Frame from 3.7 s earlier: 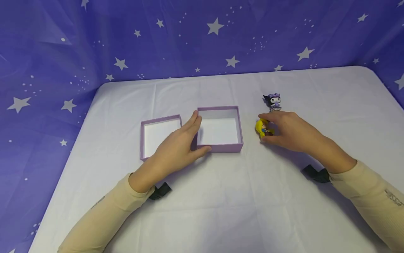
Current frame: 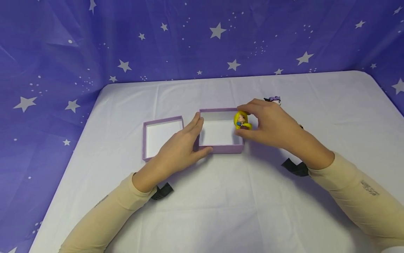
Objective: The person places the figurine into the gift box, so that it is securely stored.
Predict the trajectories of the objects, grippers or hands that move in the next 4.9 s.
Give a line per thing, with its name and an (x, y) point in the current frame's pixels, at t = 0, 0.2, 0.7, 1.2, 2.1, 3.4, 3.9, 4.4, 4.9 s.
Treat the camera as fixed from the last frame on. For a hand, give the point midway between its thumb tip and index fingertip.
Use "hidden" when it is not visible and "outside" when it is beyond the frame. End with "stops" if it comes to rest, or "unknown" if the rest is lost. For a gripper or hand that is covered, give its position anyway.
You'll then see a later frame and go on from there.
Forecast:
yellow-haired doll figurine: (241, 121) (235, 123) (224, 127) (213, 130) (207, 134) (207, 136) stops
right hand: (236, 123) (230, 125) (218, 129) (209, 135) (203, 139) (204, 141) (211, 127) (241, 107) (264, 103)

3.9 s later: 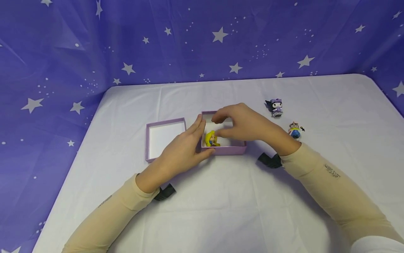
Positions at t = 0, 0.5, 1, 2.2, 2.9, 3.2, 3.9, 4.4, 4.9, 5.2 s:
purple and black Kuromi figurine: (275, 108) (275, 108) (275, 108) (275, 107) (274, 108) (273, 107) (258, 108) (248, 112) (238, 117) (233, 120)
right hand: (213, 128) (243, 109) (266, 105) (275, 107) (274, 109) (271, 107) (258, 109) (248, 112) (237, 118) (232, 121)

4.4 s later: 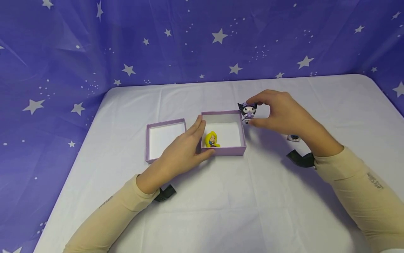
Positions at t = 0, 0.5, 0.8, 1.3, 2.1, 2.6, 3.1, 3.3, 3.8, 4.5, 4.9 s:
purple and black Kuromi figurine: (247, 112) (237, 117) (233, 120) (225, 124) (221, 129) stops
right hand: (248, 113) (237, 118) (232, 121) (224, 125) (219, 130) (219, 133) (221, 130) (226, 128) (249, 115) (279, 123) (292, 131)

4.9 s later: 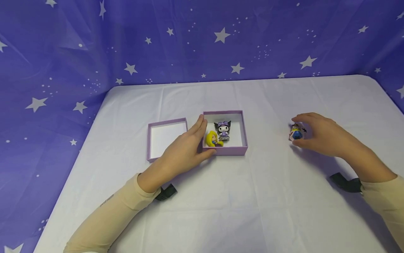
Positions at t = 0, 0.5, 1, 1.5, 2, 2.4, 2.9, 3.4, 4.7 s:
blue and multicolored figurine: (297, 131) (296, 133) (291, 129) (272, 123) (253, 122) (242, 129) (237, 136) (235, 141) hidden
right hand: (293, 131) (296, 134) (290, 129) (270, 123) (251, 123) (242, 129) (235, 137) (233, 142) (209, 125)

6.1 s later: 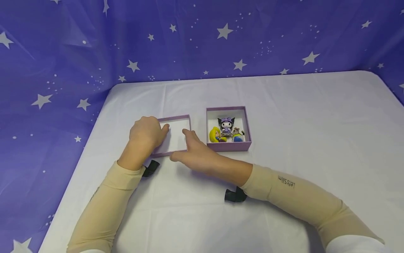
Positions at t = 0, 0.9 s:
purple gift box lid: (170, 136) (175, 113)
left hand: (160, 131) (155, 109)
right hand: (176, 141) (196, 113)

